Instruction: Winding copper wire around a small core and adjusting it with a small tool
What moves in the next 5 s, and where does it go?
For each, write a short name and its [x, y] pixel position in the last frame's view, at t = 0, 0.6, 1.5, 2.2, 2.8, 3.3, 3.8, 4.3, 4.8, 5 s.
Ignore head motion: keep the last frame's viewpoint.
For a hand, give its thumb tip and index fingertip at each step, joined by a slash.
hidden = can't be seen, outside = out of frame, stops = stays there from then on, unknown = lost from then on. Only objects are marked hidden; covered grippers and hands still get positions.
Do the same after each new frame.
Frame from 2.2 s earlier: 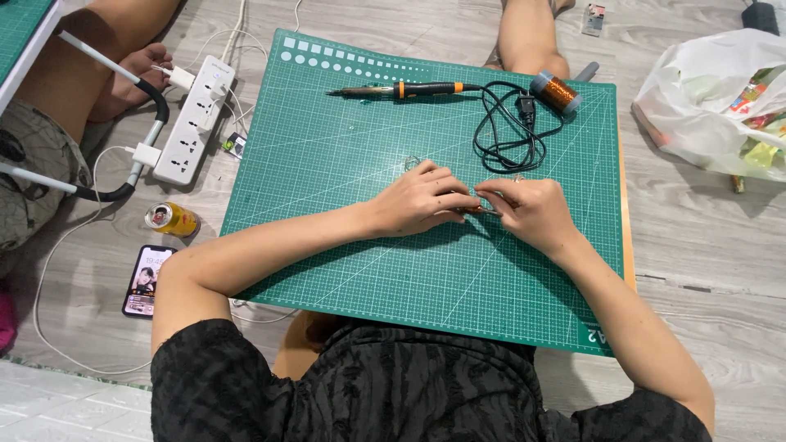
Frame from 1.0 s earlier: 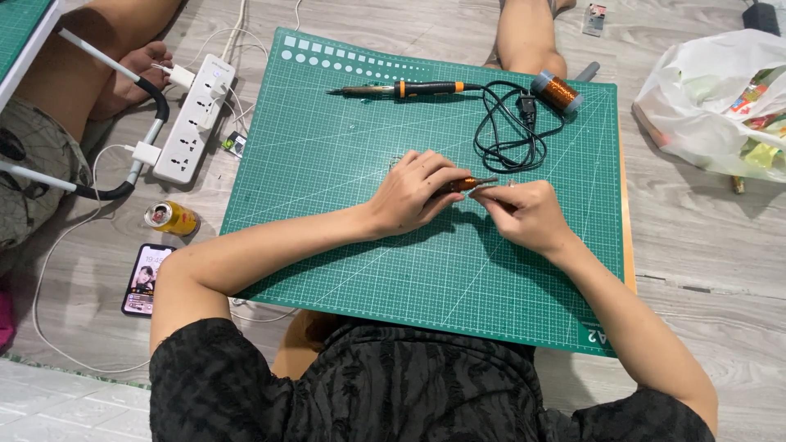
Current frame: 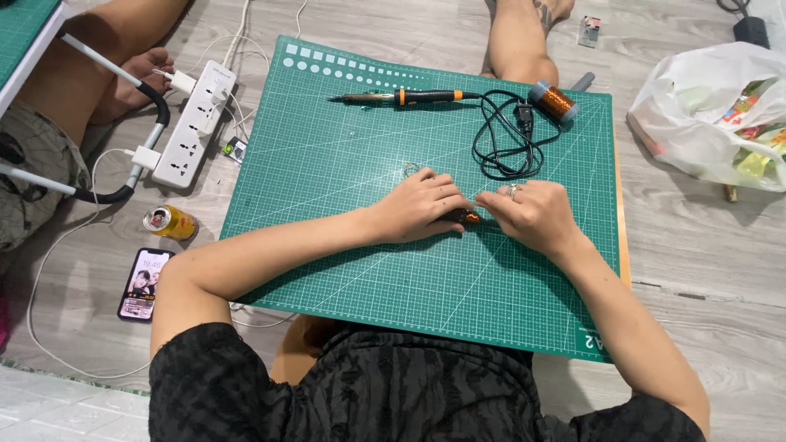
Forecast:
motor armature with copper windings: [452, 215] [447, 207] [444, 192] [454, 208] [449, 202] [446, 191] [454, 214] stops
left hand: [468, 231]/[470, 205] [464, 214]/[466, 197] [458, 195]/[462, 177] [465, 221]/[477, 199] [467, 210]/[471, 186] [461, 196]/[469, 172] [466, 226]/[480, 205] [464, 226]/[475, 194] [466, 219]/[473, 201] [465, 217]/[470, 201]

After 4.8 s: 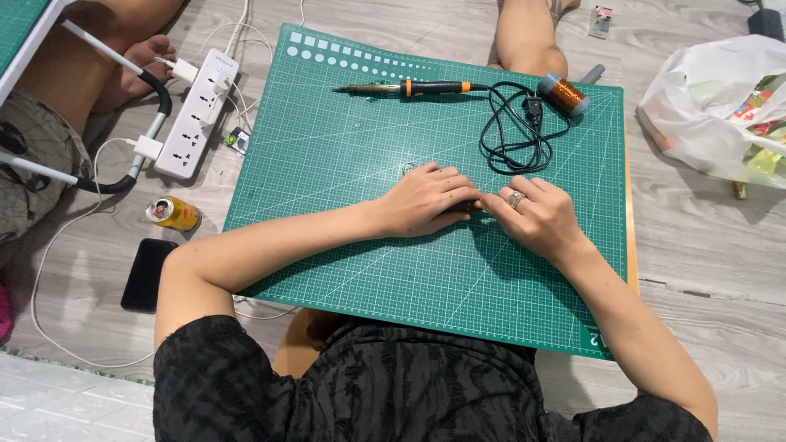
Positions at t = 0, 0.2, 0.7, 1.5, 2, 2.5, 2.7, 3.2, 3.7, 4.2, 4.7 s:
motor armature with copper windings: [457, 205] [457, 205] [454, 184] [463, 205] [459, 206] [454, 189] [456, 190] [455, 196] [450, 201] [434, 187] [421, 170]
left hand: [471, 215]/[479, 196] [471, 213]/[476, 197] [468, 190]/[475, 183] [461, 208]/[476, 202] [469, 215]/[481, 190] [466, 197]/[475, 166] [467, 200]/[478, 168] [469, 210]/[478, 176] [459, 181]/[479, 179] [442, 152]/[454, 168] [421, 130]/[433, 146]
right hand: [484, 194]/[493, 199] [484, 194]/[491, 199] [489, 191]/[485, 190] [491, 201]/[476, 186] [482, 209]/[482, 192] [485, 191]/[474, 168] [486, 190]/[475, 166] [479, 193]/[481, 185] [482, 188]/[480, 196] [484, 185]/[484, 201] [470, 203]/[470, 218]

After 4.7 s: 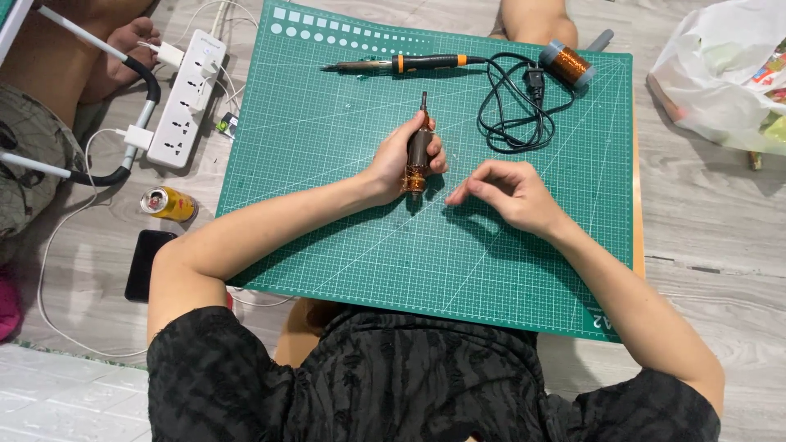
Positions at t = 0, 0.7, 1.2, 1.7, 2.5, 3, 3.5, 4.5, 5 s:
motor armature with copper windings: [418, 152] [416, 148] [399, 132] [409, 141] [397, 126] [404, 132] [411, 135] stops
left hand: [417, 109]/[430, 125] [408, 108]/[422, 119] [380, 100]/[394, 108] [406, 105]/[417, 114] [376, 88]/[390, 99] [399, 97]/[404, 105] [410, 101]/[418, 112] [401, 99]/[415, 111] [395, 96]/[408, 106]
right hand: [469, 186]/[469, 201] [450, 223]/[432, 226] [470, 202]/[464, 202] [499, 164]/[499, 159] [492, 181]/[491, 177] [490, 222]/[494, 211] [533, 132]/[525, 120] [451, 181]/[444, 177] [435, 222]/[421, 227]

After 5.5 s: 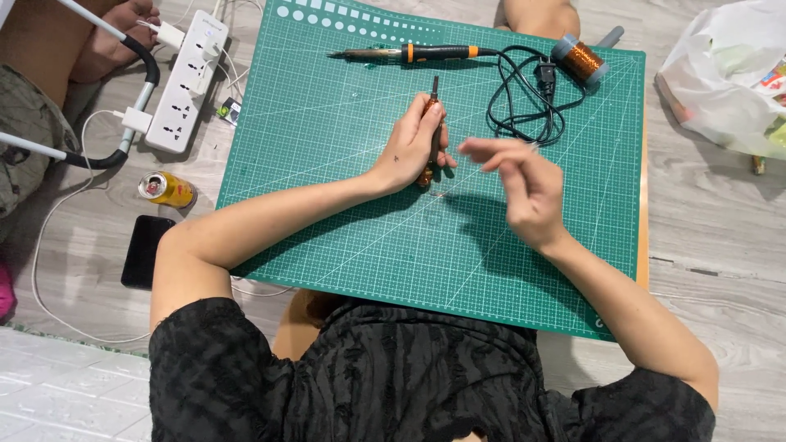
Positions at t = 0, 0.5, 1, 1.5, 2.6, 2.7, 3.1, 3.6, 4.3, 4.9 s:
motor armature with copper windings: [432, 140] [416, 127] [423, 132] [421, 132] [422, 124] [423, 122] [426, 131] [425, 130] [418, 120] [418, 123]
left hand: [433, 105]/[444, 116] [409, 89]/[422, 102] [421, 98]/[433, 112] [420, 97]/[431, 110] [413, 87]/[428, 99] [412, 87]/[427, 99] [426, 97]/[438, 114] [418, 96]/[433, 110] [399, 86]/[412, 98] [402, 86]/[415, 99]
right hand: [498, 157]/[480, 171] [489, 164]/[482, 184] [555, 142]/[515, 146] [541, 171]/[525, 167] [443, 195]/[440, 188] [433, 203]/[425, 196] [462, 187]/[433, 180] [530, 140]/[498, 136] [449, 216]/[421, 200] [453, 177]/[450, 158]

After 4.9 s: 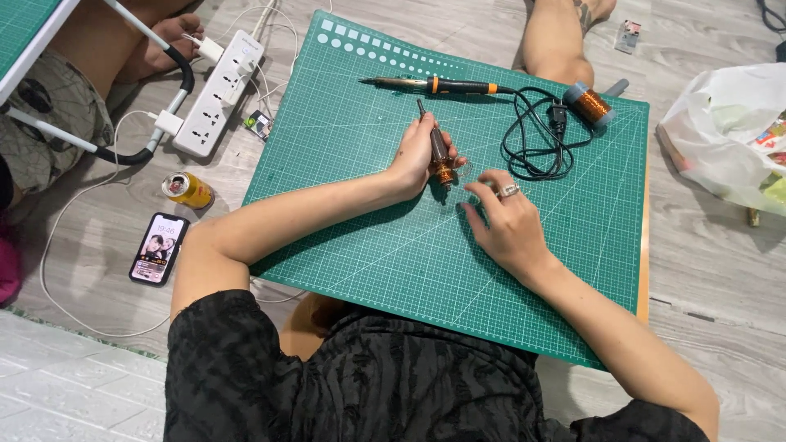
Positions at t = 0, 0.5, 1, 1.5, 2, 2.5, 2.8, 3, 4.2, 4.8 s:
motor armature with copper windings: [437, 147] [440, 151] [448, 160] [440, 152] [443, 156] [444, 156] [447, 159] [453, 166] [444, 159] [434, 145]
left hand: [426, 112]/[436, 125] [427, 116]/[439, 129] [450, 125]/[458, 142] [432, 118]/[442, 129] [437, 121]/[448, 133] [434, 122]/[444, 134] [444, 125]/[453, 138] [453, 132]/[462, 146] [441, 123]/[450, 137] [430, 113]/[438, 125]
right hand: [469, 201]/[468, 183] [454, 215]/[445, 221] [530, 177]/[498, 167] [525, 190]/[505, 195] [469, 201]/[469, 191] [453, 216]/[444, 216] [470, 217]/[456, 212] [523, 187]/[490, 170] [498, 226]/[466, 208] [564, 195]/[549, 185]

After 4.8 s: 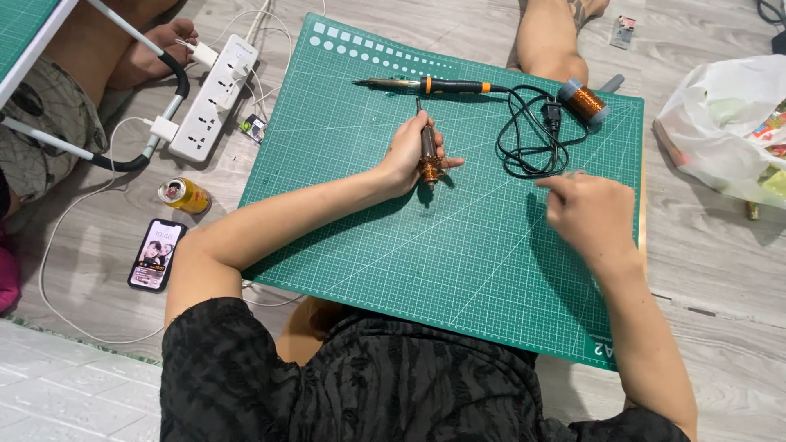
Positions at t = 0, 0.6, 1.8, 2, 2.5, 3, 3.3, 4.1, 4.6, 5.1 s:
motor armature with copper windings: [427, 144] [435, 150] [437, 157] [431, 151] [403, 126] [392, 121] [398, 125] [444, 189] [449, 183] [449, 186]
left hand: [422, 111]/[431, 124] [428, 117]/[438, 130] [438, 121]/[447, 133] [429, 116]/[437, 129] [408, 91]/[416, 108] [402, 89]/[404, 105] [413, 97]/[415, 114] [472, 169]/[462, 188] [463, 165]/[466, 180] [464, 193]/[474, 183]
right hand: [559, 190]/[543, 181] [479, 186]/[466, 183] [526, 179]/[510, 184] [523, 187]/[509, 196] [555, 210]/[550, 207] [616, 277]/[601, 273] [586, 287]/[587, 270] [487, 186]/[484, 178] [482, 196]/[469, 188] [485, 198]/[477, 193]

